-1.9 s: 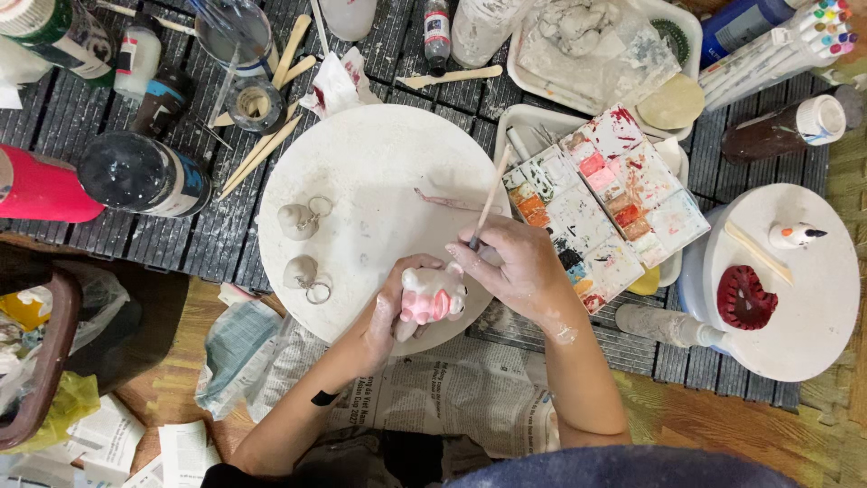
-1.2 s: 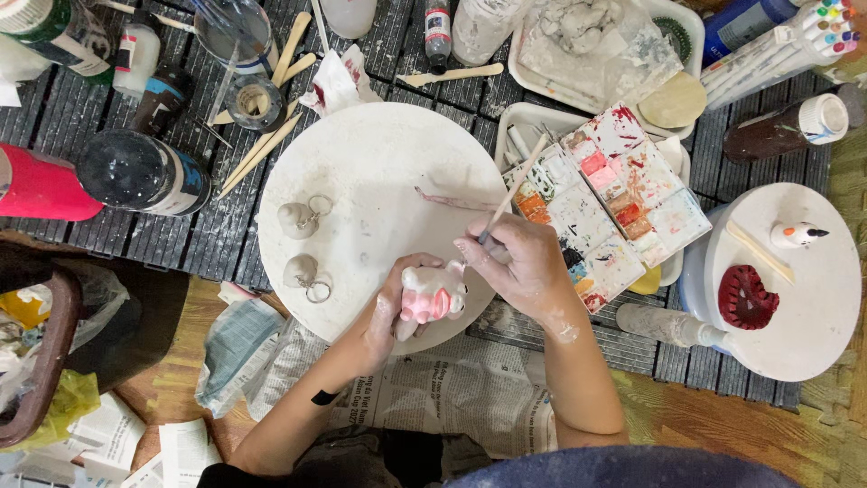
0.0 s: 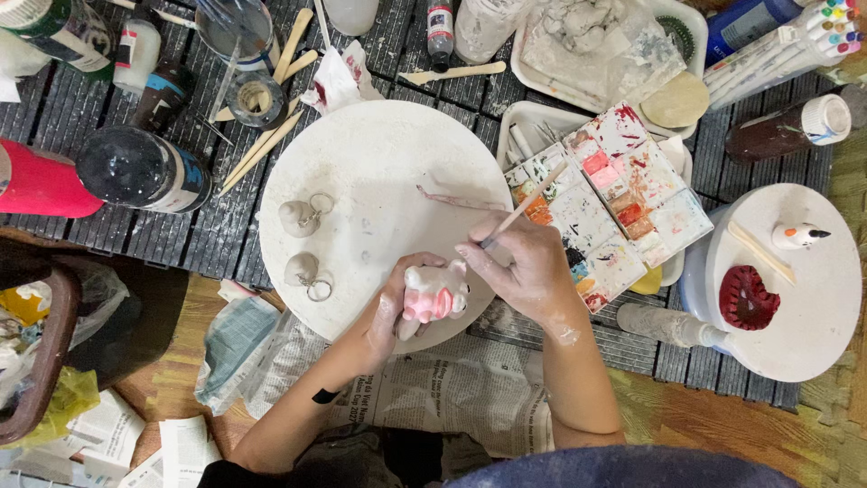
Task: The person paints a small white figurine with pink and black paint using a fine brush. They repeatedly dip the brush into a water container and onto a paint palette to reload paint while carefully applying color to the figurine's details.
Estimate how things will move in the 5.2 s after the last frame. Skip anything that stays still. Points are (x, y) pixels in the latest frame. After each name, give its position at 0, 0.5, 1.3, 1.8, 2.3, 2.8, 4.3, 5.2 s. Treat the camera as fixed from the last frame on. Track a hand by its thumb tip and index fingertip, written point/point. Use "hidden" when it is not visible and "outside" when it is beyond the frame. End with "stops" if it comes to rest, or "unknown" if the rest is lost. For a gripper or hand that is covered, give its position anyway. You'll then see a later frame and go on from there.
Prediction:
fine wooden paintbrush: (515, 214) (498, 213) (501, 208) (593, 209) (562, 292) (557, 290) (557, 289) (523, 284)
right hand: (460, 249)/(473, 240) (455, 250)/(469, 239) (455, 247)/(470, 236) (510, 236)/(515, 234) (512, 279)/(521, 271) (494, 273)/(505, 267) stops

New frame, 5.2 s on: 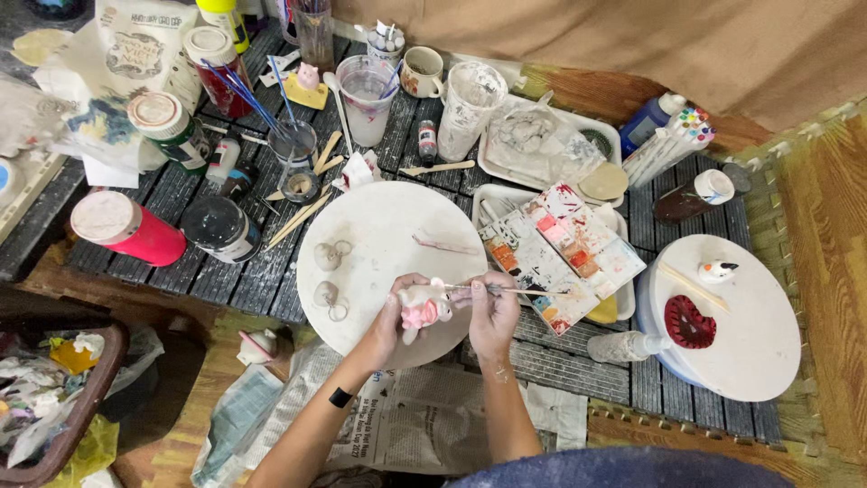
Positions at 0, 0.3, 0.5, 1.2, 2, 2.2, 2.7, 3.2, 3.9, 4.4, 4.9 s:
fine wooden paintbrush: (496, 290) (492, 291) (494, 294) (502, 301) stops
right hand: (477, 283)/(479, 279) (468, 286)/(473, 279) (465, 288)/(473, 280) stops

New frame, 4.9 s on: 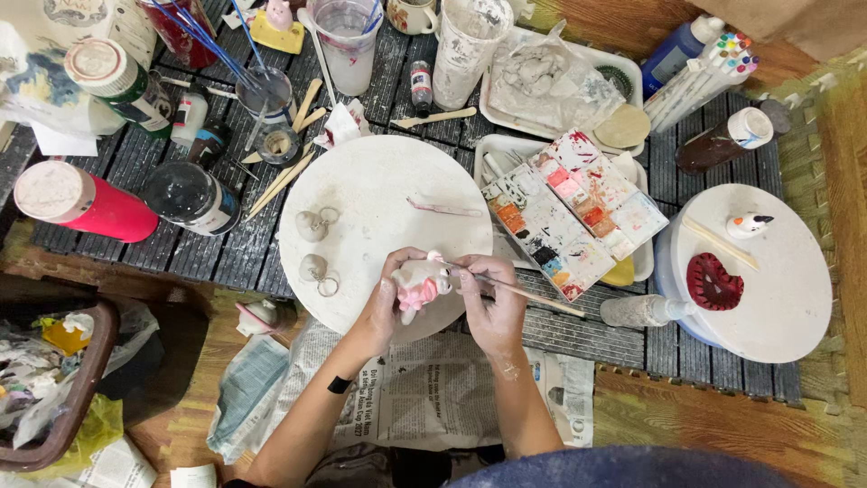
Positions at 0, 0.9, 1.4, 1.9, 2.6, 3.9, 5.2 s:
white and pink figurine: (420, 283) (420, 284) (420, 284) (420, 283) (413, 287) (407, 271) (407, 270)
fine wooden paintbrush: (512, 287) (512, 287) (511, 286) (511, 285) (538, 295) (590, 324) (620, 195)
left hand: (385, 273)/(424, 255) (385, 275)/(423, 255) (386, 274)/(422, 256) (386, 272)/(424, 256) (375, 267)/(422, 257) (359, 253)/(413, 247) (360, 252)/(411, 242)
right hand: (465, 273)/(473, 267) (461, 272)/(471, 265) (463, 271)/(474, 263) (463, 270)/(473, 263) (500, 275)/(507, 269) (562, 290)/(563, 284) (601, 187)/(610, 190)

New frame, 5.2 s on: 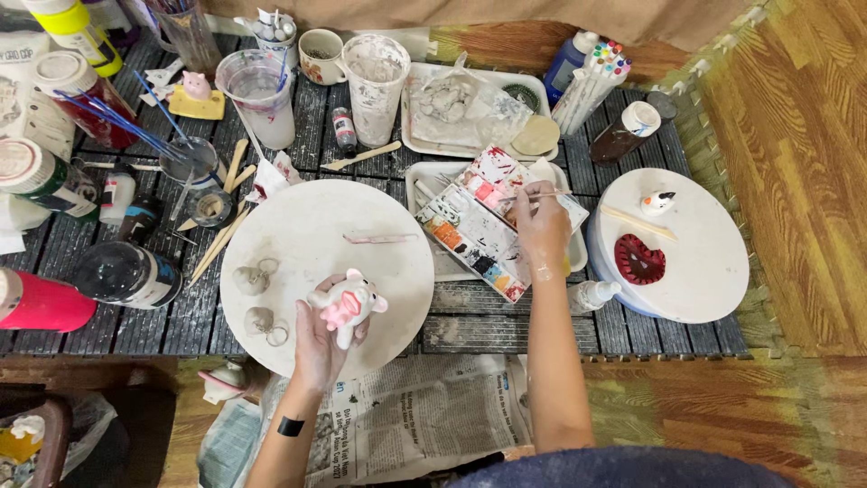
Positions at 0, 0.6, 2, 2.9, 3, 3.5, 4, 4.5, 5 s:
fine wooden paintbrush: (538, 195) (538, 194) (453, 318) (451, 323) (451, 323) (450, 325) (452, 323) (453, 324) (464, 324)
right hand: (519, 191)/(528, 192) (520, 190)/(528, 191) (425, 311)/(421, 305) (419, 313)/(418, 304) (419, 312)/(419, 303) (417, 316)/(416, 307) (417, 314)/(416, 306) (419, 314)/(418, 305) (432, 313)/(431, 305)

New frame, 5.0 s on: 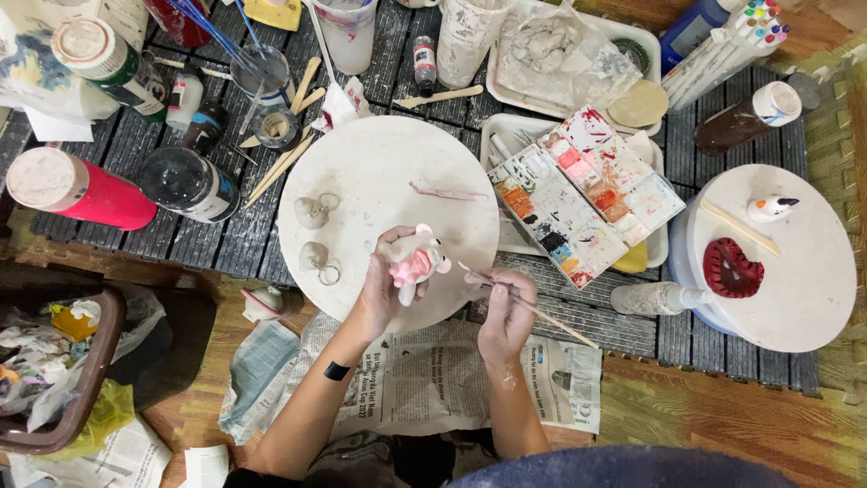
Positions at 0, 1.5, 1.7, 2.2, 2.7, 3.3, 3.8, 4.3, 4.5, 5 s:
fine wooden paintbrush: (528, 306) (541, 292) (540, 282) (524, 274) (521, 278) (520, 282) (527, 282) (521, 283) (521, 282) (514, 283)
left hand: (370, 251)/(413, 231) (378, 256)/(424, 243) (379, 258)/(425, 244) stops
right hand: (496, 288)/(496, 279) (502, 277)/(505, 272) (495, 270)/(497, 266) (469, 258)/(476, 254) (467, 260)/(475, 254) (467, 262)/(475, 256) (472, 261)/(478, 256) (470, 260)/(478, 254) (470, 260)/(476, 254) (463, 262)/(469, 254)

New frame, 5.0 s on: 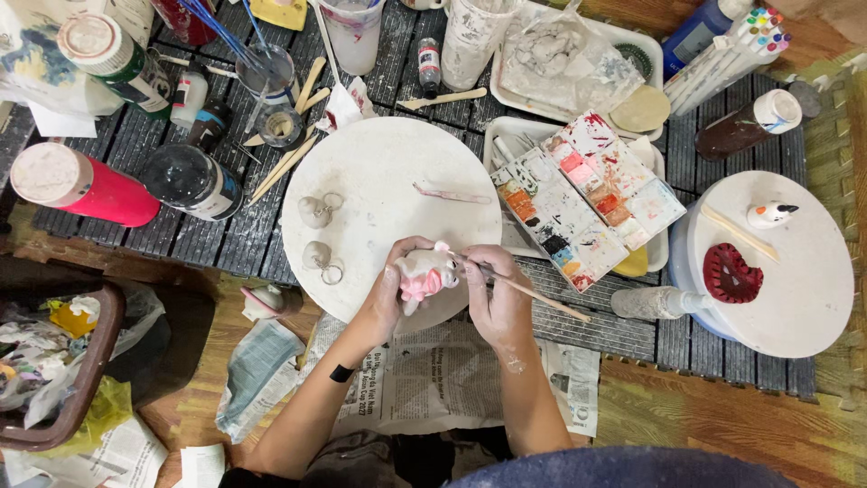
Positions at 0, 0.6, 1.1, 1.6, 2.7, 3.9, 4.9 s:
fine wooden paintbrush: (519, 286) (523, 282) (523, 278) (562, 285) (525, 297) (534, 284) (522, 285)
left hand: (390, 261)/(430, 245) (389, 262)/(430, 244) (391, 262)/(431, 245) (376, 244)/(424, 241) (383, 248)/(417, 233) (395, 249)/(426, 234) (402, 263)/(428, 249)
right hand: (468, 264)/(474, 256) (469, 258)/(476, 252) (469, 259)/(475, 251) (519, 271)/(522, 267) (484, 284)/(492, 279) (506, 266)/(503, 265) (476, 258)/(485, 257)

